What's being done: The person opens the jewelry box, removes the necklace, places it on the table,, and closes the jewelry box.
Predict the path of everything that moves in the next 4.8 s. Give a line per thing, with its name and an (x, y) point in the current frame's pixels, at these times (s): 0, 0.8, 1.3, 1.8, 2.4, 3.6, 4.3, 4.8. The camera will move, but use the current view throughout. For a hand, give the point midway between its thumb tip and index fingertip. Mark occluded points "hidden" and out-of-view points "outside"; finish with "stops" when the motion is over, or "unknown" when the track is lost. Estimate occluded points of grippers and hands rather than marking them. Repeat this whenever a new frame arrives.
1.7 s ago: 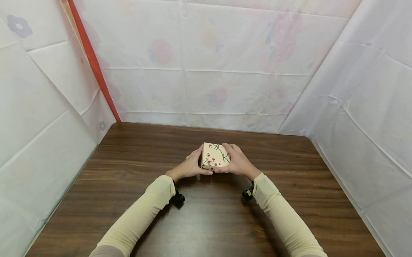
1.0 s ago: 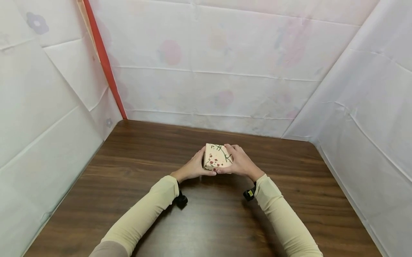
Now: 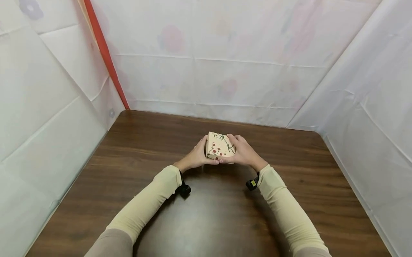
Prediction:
cream floral box lid: (221, 146) (220, 145) (225, 139) (223, 143) (228, 142) (246, 139) (251, 146) (252, 149)
right hand: (217, 148) (216, 147) (221, 141) (220, 143) (224, 142) (243, 140) (250, 146) (251, 151)

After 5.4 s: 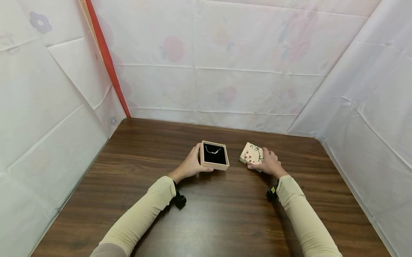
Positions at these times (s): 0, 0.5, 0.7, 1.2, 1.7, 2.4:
right hand: (251, 156) (254, 147) (250, 144) (236, 143) (225, 145) (221, 146)

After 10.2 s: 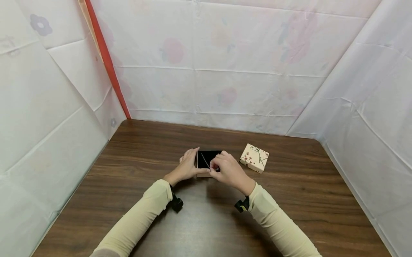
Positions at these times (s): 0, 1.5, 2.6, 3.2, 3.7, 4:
thin silver necklace: (210, 166) (213, 167) (210, 163) (213, 158) (213, 159) (214, 154)
right hand: (207, 170) (211, 171) (207, 166) (208, 161) (208, 161) (211, 155)

